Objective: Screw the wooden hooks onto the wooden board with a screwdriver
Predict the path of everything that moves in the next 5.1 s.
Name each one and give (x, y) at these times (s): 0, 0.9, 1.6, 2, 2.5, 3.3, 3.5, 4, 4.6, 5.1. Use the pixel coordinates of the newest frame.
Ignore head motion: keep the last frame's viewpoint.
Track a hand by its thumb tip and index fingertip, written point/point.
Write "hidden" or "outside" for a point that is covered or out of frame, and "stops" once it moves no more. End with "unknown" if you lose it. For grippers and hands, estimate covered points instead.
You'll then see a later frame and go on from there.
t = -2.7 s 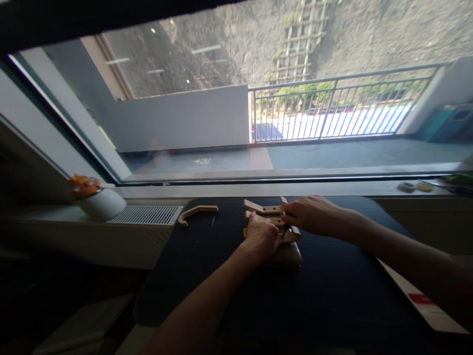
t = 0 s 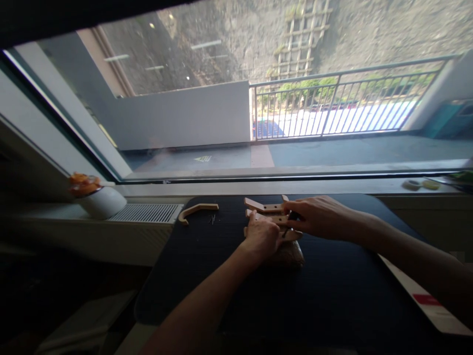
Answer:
right hand: (285, 220)/(289, 218) (287, 221)/(287, 219) (281, 217)/(286, 216) (288, 221)/(289, 218) (288, 221)/(288, 216) (296, 222)/(289, 218) (295, 220)/(293, 220) (293, 223)/(291, 218) (288, 215)/(293, 211) (295, 222)/(296, 223)

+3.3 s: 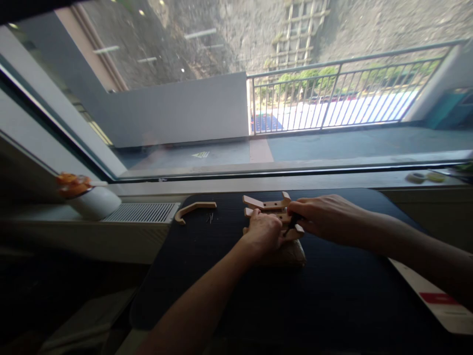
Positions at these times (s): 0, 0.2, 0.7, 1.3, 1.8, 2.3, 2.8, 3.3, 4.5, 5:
left hand: (286, 238)/(279, 238) (286, 238)/(279, 240) (287, 238)/(278, 239) (287, 239)/(279, 239) (286, 238)/(280, 240) (287, 240)/(279, 239) (288, 238)/(280, 239) (287, 238)/(280, 239) (287, 238)/(280, 238) (288, 235)/(280, 227)
right hand: (298, 221)/(290, 217) (297, 219)/(295, 219) (295, 223)/(292, 216) (289, 213)/(294, 209) (297, 221)/(297, 222) (290, 218)/(292, 212) (290, 218)/(293, 219) (292, 219)/(292, 217) (296, 220)/(298, 224) (301, 206)/(309, 214)

